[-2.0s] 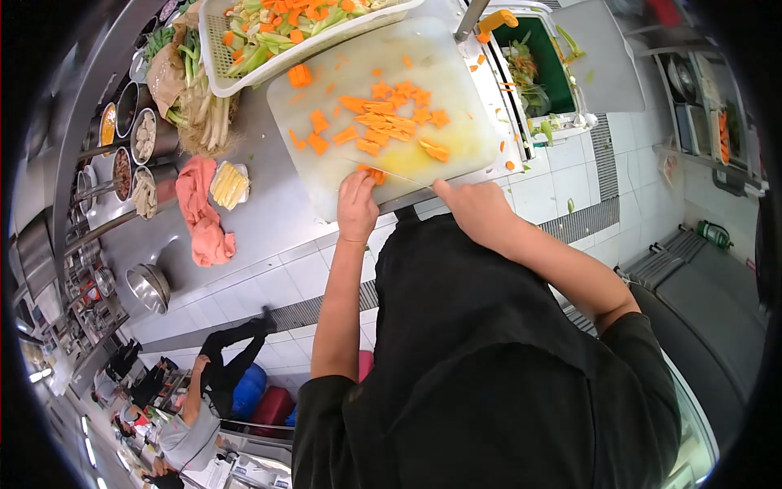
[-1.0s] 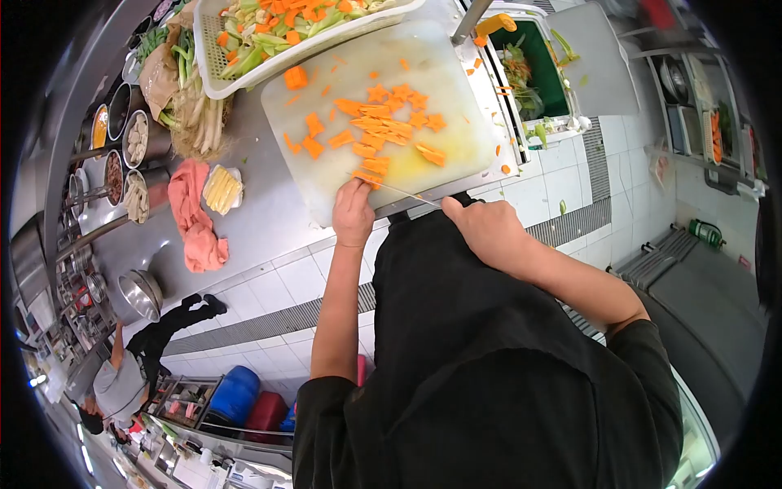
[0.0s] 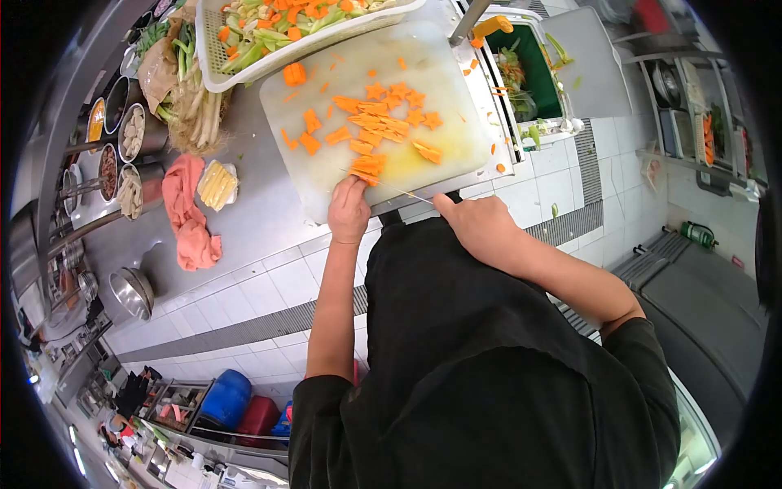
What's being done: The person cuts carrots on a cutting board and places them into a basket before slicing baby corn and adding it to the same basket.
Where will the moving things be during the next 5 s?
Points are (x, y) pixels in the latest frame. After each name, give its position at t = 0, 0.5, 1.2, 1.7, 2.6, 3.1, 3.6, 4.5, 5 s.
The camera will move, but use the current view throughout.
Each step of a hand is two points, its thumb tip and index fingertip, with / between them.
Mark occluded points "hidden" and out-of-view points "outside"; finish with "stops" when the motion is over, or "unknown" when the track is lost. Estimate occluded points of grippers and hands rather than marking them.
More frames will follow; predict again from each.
kitchen knife with yellow handle: (413, 196) (394, 181) (411, 196) (392, 187) (467, 189) (470, 165) (460, 178) (409, 183) (402, 183)
carved carrot chunk: (295, 75) (295, 75) (295, 75) (295, 75) (295, 75) (295, 75) (294, 74) (360, 184) (361, 180)
left hand: (359, 188)/(364, 179) (359, 188)/(363, 181) (358, 188)/(364, 180) (360, 189)/(363, 182) (336, 152)/(329, 142) (394, 119)/(393, 91) (311, 79)/(277, 66) (361, 197)/(354, 179) (357, 199)/(364, 183)
right hand: (461, 218)/(455, 208) (447, 205)/(438, 195) (455, 216)/(448, 207) (442, 211)/(433, 198) (505, 215)/(507, 206) (504, 193)/(505, 185) (507, 209)/(504, 201) (459, 208)/(450, 193) (449, 211)/(441, 196)

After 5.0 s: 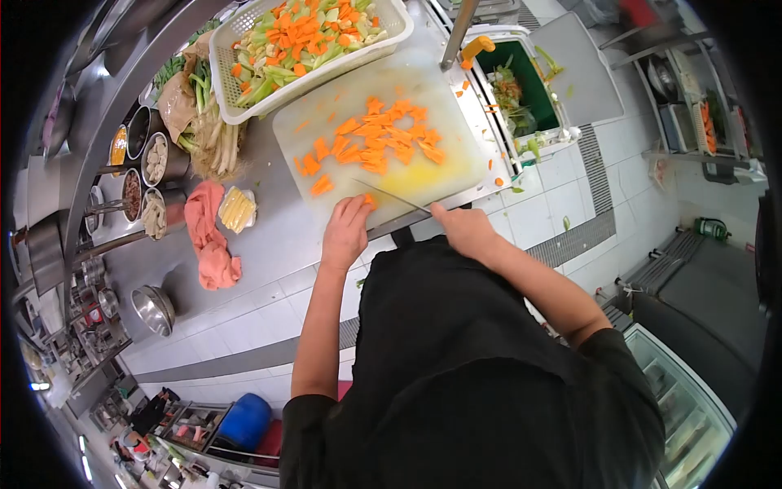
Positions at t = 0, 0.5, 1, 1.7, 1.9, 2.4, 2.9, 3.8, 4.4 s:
kitchen knife with yellow handle: (406, 202) (412, 204) (410, 210) (421, 217) (419, 218) (406, 206) (406, 216) (439, 202) (455, 197)
carved carrot chunk: (368, 202) (373, 196) (373, 197) (373, 198) (372, 197) (370, 199) (371, 200) (370, 184) hidden
left hand: (364, 219)/(370, 203) (364, 218)/(377, 200) (364, 217)/(375, 202) (364, 216)/(374, 202) (365, 216)/(375, 202) (364, 219)/(373, 205) (364, 219)/(373, 205) (378, 188)/(364, 171) (397, 189)/(386, 172)
right hand: (451, 225)/(443, 212) (454, 226)/(448, 216) (451, 231)/(446, 221) (467, 242)/(461, 233) (463, 242)/(459, 233) (453, 229)/(444, 216) (449, 239)/(446, 230) (473, 237)/(479, 227) (482, 231)/(488, 220)

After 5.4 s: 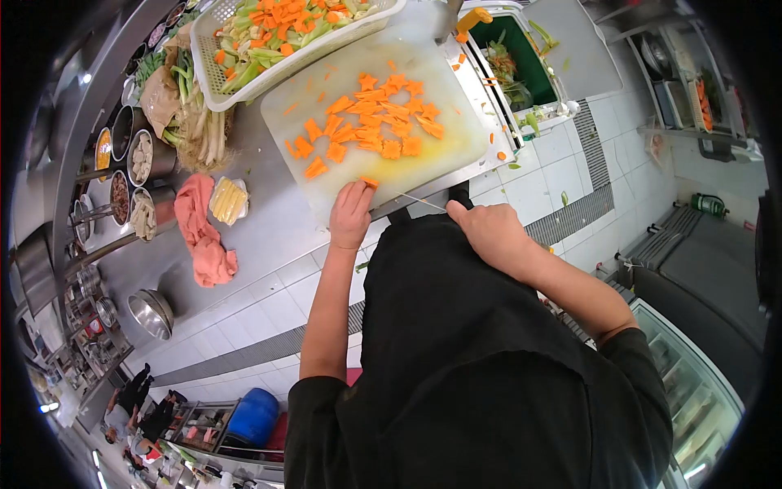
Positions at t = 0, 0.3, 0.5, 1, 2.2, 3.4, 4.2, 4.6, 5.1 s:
kitchen knife with yellow handle: (424, 202) (410, 198) (404, 191) (406, 199) (400, 198) (524, 153) (496, 79) (493, 74) (493, 74)
bunch of carrot slices: (376, 117) (376, 117) (376, 117) (376, 117) (376, 117) (376, 117) (376, 117) (355, 125) (339, 127)
left hand: (361, 201)/(371, 185) (361, 202)/(371, 187) (361, 204)/(370, 188) (359, 203)/(370, 189) (360, 201)/(368, 187) (358, 166)/(355, 146) (369, 169)/(307, 146) (381, 153)/(318, 125) (343, 134)/(308, 120)
right hand: (472, 221)/(467, 214) (459, 218)/(453, 209) (452, 211)/(446, 202) (453, 218)/(449, 209) (452, 219)/(444, 210) (534, 187)/(541, 178) (510, 128)/(502, 96) (392, 145)/(357, 92) (374, 156)/(346, 100)

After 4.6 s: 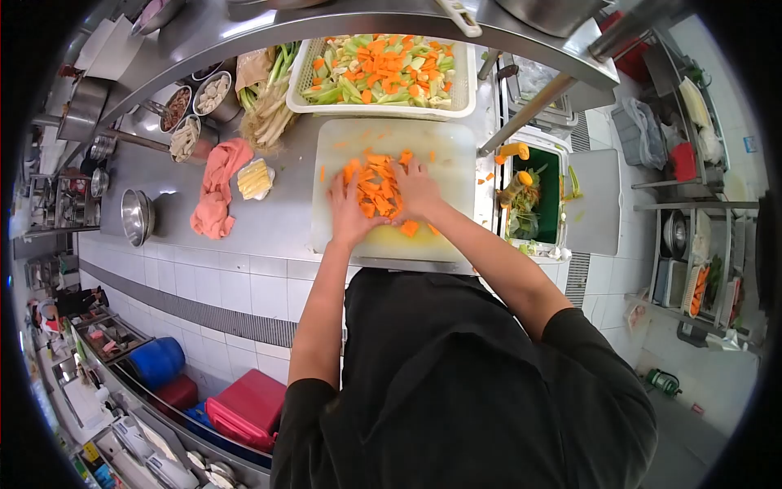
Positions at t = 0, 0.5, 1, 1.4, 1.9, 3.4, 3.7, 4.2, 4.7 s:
bunch of carrot slices: (379, 188) (367, 182) (357, 184) (354, 188) (365, 194) (371, 186) (371, 186) (359, 173) (360, 177)
left hand: (386, 219)/(354, 171) (367, 189)/(350, 162) (365, 209)/(347, 160) (359, 206)/(350, 166) (362, 209)/(346, 160) (354, 187)/(341, 159) (358, 199)/(341, 158) (354, 193)/(349, 151) (351, 193)/(348, 149)
right hand: (397, 218)/(396, 163) (380, 218)/(385, 165) (371, 208)/(360, 150) (367, 209)/(360, 162) (389, 238)/(403, 186) (357, 84)/(378, 55) (379, 180)/(391, 135) (365, 195)/(369, 152) (367, 191)/(369, 153)

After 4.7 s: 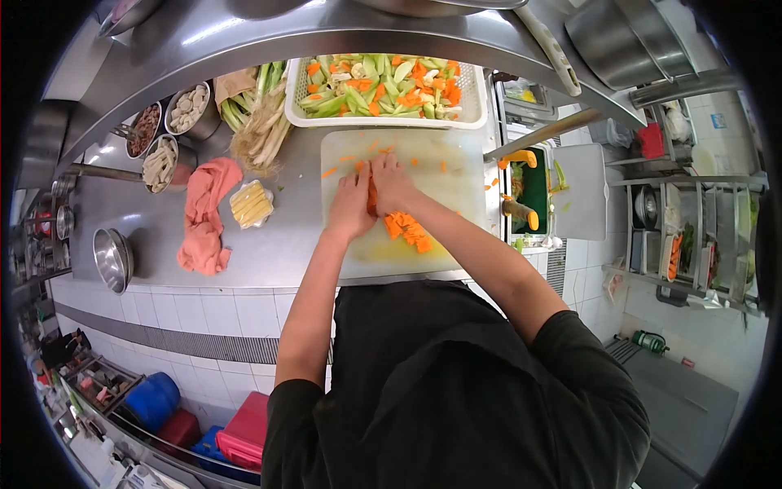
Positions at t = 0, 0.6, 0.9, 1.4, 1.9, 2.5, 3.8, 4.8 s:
kitchen knife with yellow handle: (514, 209) (514, 209) (514, 209) (514, 209) (511, 216) (500, 258) (469, 166) (465, 231)
bunch of carrot slices: (373, 193) (373, 190) (387, 133) hidden hidden hidden hidden hidden
bunch of carrot slices: (407, 230) (407, 230) (407, 230) (407, 230) (410, 226) (433, 217) (445, 115) hidden
left hand: (368, 212)/(361, 165) (371, 203)/(369, 176) (388, 147)/(386, 122) (387, 213)/(369, 155) (416, 255)/(386, 199) (449, 235)/(417, 193) (434, 91)/(418, 80) (441, 224)/(414, 184)
right hand: (383, 208)/(381, 168) (377, 204)/(371, 178) (390, 144)/(385, 128) (454, 216)/(468, 184) (517, 218)/(519, 210) (512, 284)/(513, 286) (470, 184)/(480, 181) (480, 258)/(482, 256)

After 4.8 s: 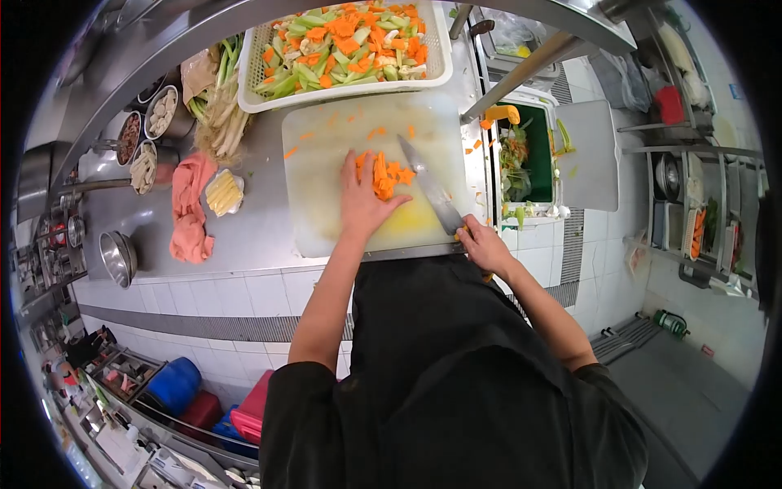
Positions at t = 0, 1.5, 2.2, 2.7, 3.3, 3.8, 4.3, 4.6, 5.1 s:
kitchen knife with yellow handle: (440, 202) (446, 199) (443, 217) (345, 222) (483, 221) (465, 232) (486, 230) (484, 245) (491, 238)
white plastic basket of vegetables: (345, 51) (345, 51) (345, 51) (345, 51) (345, 51) (348, 83) (355, 114) (353, 114) (356, 150)
left hand: (408, 195)/(373, 154) (351, 145)/(340, 135) (367, 202)/(360, 187) (273, 83)/(277, 75) (293, 120)/(292, 100) (318, 145)/(322, 137) (344, 135)/(341, 103) (350, 183)/(343, 149) (345, 227)/(347, 225)
right hand: (458, 231)/(464, 229) (468, 226)/(475, 230) (461, 255)/(470, 241) (383, 247)/(387, 236) (479, 257)/(490, 253) (462, 273)/(474, 265) (479, 270)/(491, 262) (482, 282)/(494, 272) (487, 282)/(498, 273)

